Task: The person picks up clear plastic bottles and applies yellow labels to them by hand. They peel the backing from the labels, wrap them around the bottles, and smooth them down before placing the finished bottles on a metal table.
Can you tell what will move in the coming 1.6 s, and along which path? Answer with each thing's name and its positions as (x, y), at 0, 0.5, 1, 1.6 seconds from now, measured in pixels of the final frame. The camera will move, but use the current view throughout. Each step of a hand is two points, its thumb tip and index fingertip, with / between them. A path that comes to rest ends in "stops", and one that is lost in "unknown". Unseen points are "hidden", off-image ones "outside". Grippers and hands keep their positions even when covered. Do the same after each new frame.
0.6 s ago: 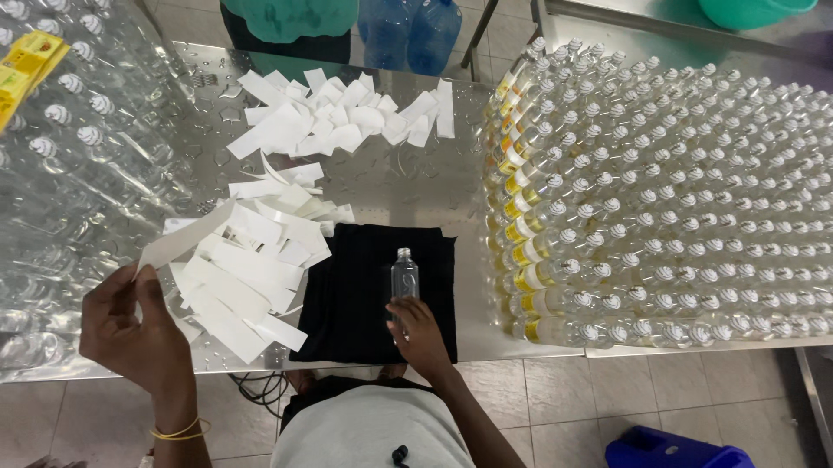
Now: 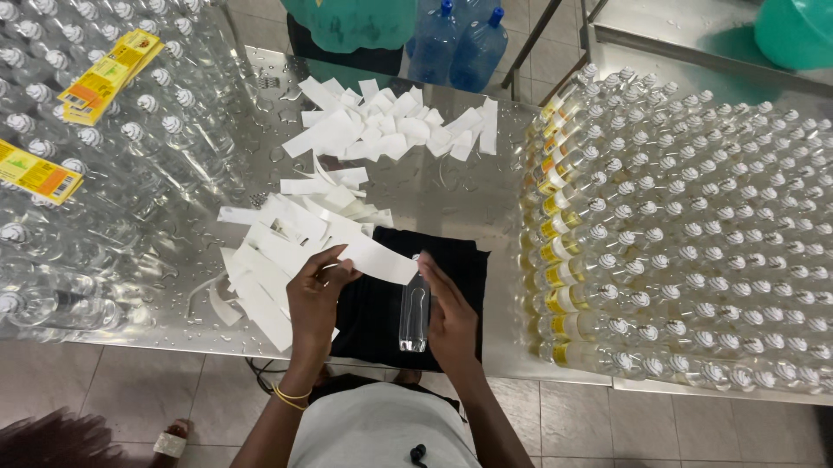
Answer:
label strip with white backing: (379, 259) (390, 277) (396, 286) (379, 291)
left hand: (346, 266)/(342, 247) (371, 272)/(372, 260) (386, 279)/(387, 264) (369, 284)/(369, 268)
right hand: (435, 292)/(420, 264) (372, 289)/(384, 255) (397, 271)/(396, 257) (374, 272)/(375, 268)

